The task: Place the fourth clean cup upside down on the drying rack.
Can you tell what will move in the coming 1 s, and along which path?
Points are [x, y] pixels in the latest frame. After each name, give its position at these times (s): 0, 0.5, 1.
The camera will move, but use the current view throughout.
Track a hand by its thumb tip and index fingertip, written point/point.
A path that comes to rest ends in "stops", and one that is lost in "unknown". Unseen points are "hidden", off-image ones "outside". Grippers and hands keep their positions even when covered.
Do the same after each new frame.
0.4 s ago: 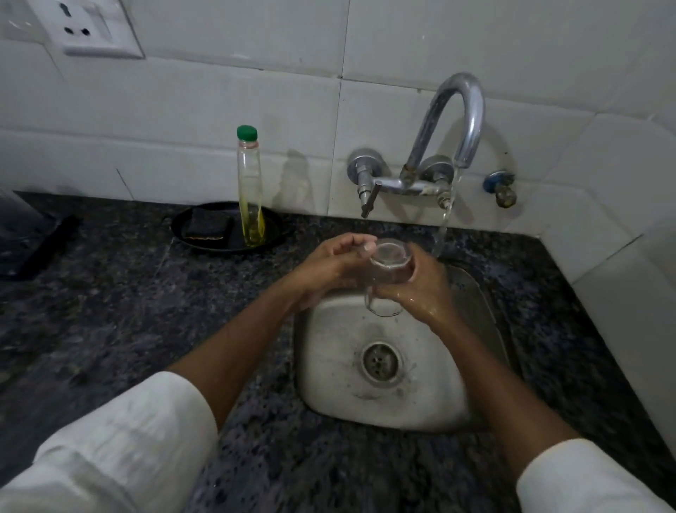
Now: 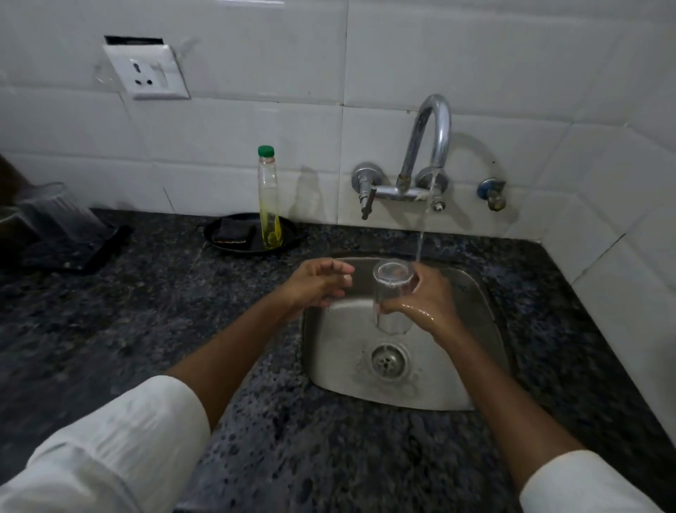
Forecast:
clear glass cup: [393, 297] [280, 266] [52, 226]
left hand: [350, 278]/[354, 271] [232, 262]/[236, 254] outside
right hand: [380, 310]/[389, 277] [265, 284]/[277, 253] [37, 240]/[57, 212]

